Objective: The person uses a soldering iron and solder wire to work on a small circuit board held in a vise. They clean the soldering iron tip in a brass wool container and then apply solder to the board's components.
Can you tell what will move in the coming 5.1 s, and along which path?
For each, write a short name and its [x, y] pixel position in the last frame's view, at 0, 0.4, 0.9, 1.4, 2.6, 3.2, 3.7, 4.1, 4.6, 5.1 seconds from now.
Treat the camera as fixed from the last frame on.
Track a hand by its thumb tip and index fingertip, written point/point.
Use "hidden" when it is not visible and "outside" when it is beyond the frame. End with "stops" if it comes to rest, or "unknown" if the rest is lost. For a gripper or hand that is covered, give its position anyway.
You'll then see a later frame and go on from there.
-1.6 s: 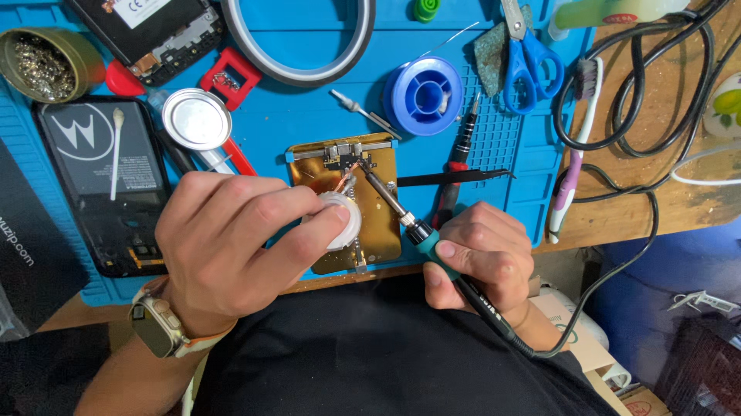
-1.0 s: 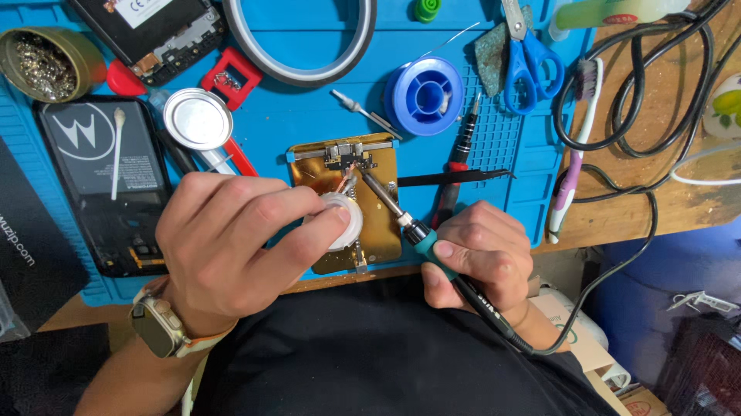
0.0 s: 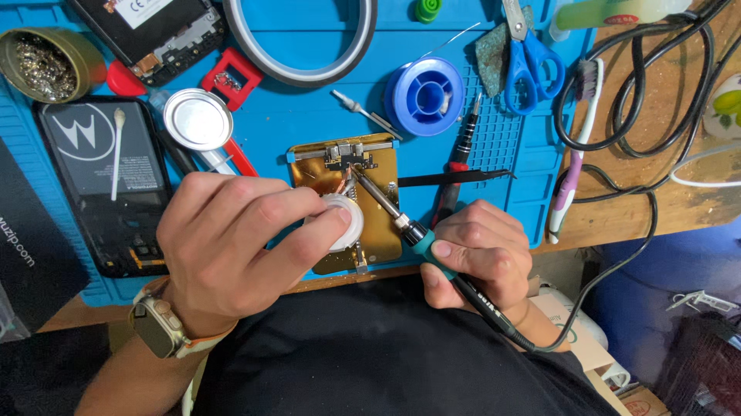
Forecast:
soldering iron with teal and black handle: [424, 245] [432, 248] [460, 244] [454, 242] [444, 241] [436, 239] stops
white spool of copper desoldering wick: [344, 222] [344, 221] [343, 236] [321, 234] [351, 233] stops
left hand: [350, 202]/[344, 211] [350, 207]/[343, 214] [349, 235]/[345, 232] [339, 205]/[315, 220] [360, 190]/[344, 221] [359, 190]/[343, 222] [356, 195]/[342, 221] [351, 195]/[345, 219] [350, 206]/[342, 219] [352, 212]/[342, 220]
right hand: [425, 264]/[445, 251] [432, 268]/[452, 255] [463, 267]/[486, 247] [461, 267]/[478, 245] [450, 265]/[463, 246] [439, 262]/[453, 245] [439, 262]/[454, 247] [436, 262]/[449, 250] stops

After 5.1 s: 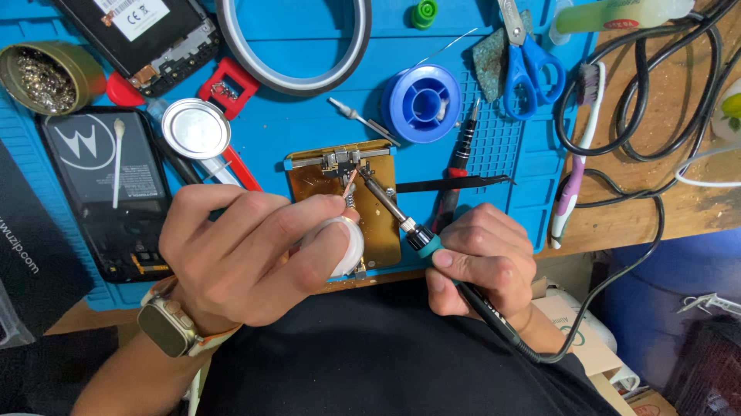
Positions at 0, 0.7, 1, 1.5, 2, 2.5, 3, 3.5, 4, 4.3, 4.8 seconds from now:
soldering iron with teal and black handle: [430, 248] [433, 251] [434, 251] [430, 253] [465, 265] [488, 250] [477, 262] [457, 265] [448, 262] [452, 256] [486, 245]
white spool of copper desoldering wick: [342, 246] [346, 251] [345, 252] [345, 252] [330, 272] [262, 350] [260, 365] [278, 353] [262, 367] [256, 367] [250, 372]
thin white stick: hidden [332, 206] [332, 206] [333, 208] [303, 195] stops
left hand: [345, 222]/[334, 230] [341, 235]/[342, 228] [343, 233]/[340, 228] [349, 231]/[336, 229] [360, 224]/[330, 242] [301, 301]/[294, 304] [307, 326]/[309, 333] [329, 312]/[324, 331] [317, 322]/[315, 337] [307, 320]/[312, 339] [303, 320]/[307, 344]
right hand: [430, 269]/[444, 257] [434, 273]/[449, 262] [436, 273]/[450, 261] [431, 273]/[446, 263] [477, 290]/[494, 276] [491, 311]/[495, 268] [450, 334]/[445, 283] [392, 284]/[410, 304] [360, 301]/[406, 308] [369, 293]/[410, 302] [393, 275]/[437, 284]

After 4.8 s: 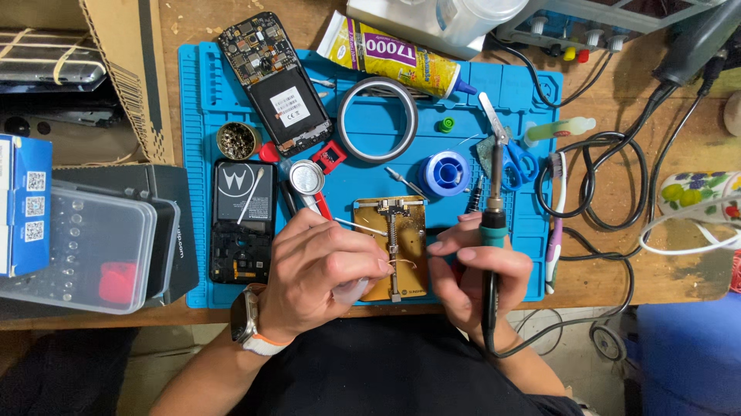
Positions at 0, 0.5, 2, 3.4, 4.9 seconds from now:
soldering iron with teal and black handle: [493, 233] [478, 236] [457, 245] [531, 244] [452, 266]
white spool of copper desoldering wick: [350, 289] [352, 288] [362, 288] [363, 228] [372, 233]
left hand: [383, 261]/[388, 270] [385, 259]/[387, 270] [398, 266]/[396, 274] [391, 198]/[378, 211] [386, 199]/[377, 210]
right hand: [433, 259]/[464, 259] [412, 263]/[450, 259] [397, 264]/[426, 268] [561, 303]/[526, 249] [457, 283]/[460, 281]

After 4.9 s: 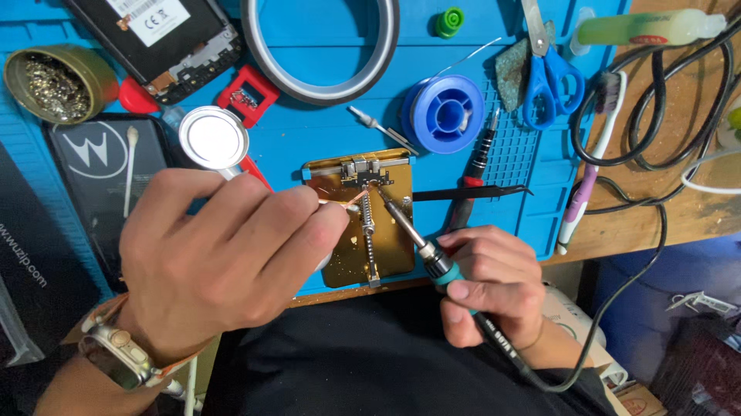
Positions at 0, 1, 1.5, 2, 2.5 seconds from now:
white spool of copper desoldering wick: [322, 254] [338, 255] stops
left hand: [342, 194]/[329, 211] [349, 193]/[326, 219] [351, 193]/[314, 235] [346, 197]/[313, 237] [340, 192]/[309, 238]
right hand: [453, 306]/[456, 293] [439, 302]/[453, 291] [441, 304]/[455, 291] [435, 296]/[448, 288] [440, 299]/[452, 289]

